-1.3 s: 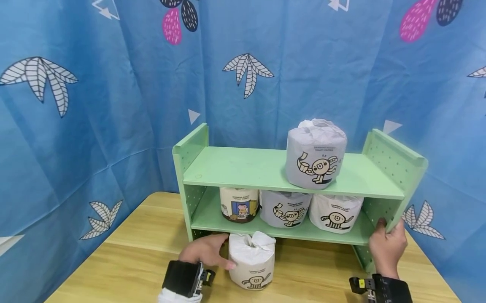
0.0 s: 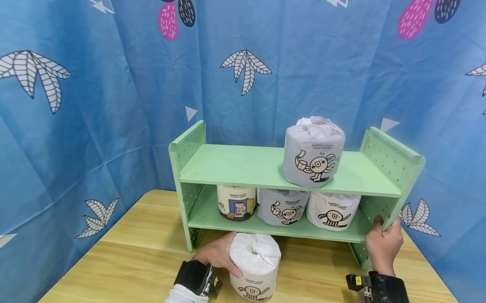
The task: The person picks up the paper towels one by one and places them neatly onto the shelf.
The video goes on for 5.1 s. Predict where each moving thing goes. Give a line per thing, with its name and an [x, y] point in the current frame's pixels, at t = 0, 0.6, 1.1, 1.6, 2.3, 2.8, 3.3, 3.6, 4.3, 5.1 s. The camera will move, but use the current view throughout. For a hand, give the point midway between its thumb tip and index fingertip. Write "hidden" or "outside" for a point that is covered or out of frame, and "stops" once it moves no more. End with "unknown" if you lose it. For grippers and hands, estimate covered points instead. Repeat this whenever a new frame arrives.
white wrapped paper roll with cartoon print: [254, 267] [253, 273] [253, 272] [254, 267] [254, 263] [254, 259] [254, 252] [255, 247] [257, 228] [258, 197]
left hand: [244, 259] [242, 262] [240, 260] [240, 252] [239, 248] [239, 243] [239, 236] [240, 231] [241, 213] [238, 180]

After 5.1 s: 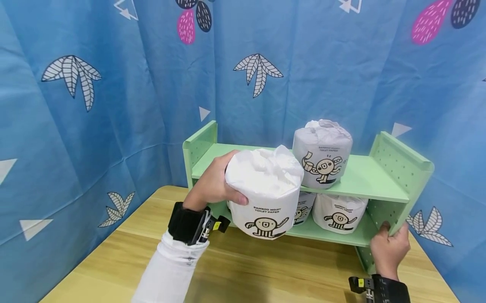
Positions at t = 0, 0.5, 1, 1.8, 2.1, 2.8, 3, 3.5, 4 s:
white wrapped paper roll with cartoon print: [264, 194] [264, 175] [263, 162] [265, 152] stops
left hand: [246, 177] [244, 159] [244, 146] [250, 138] [251, 138] [247, 138] [248, 137] [248, 134] [234, 144]

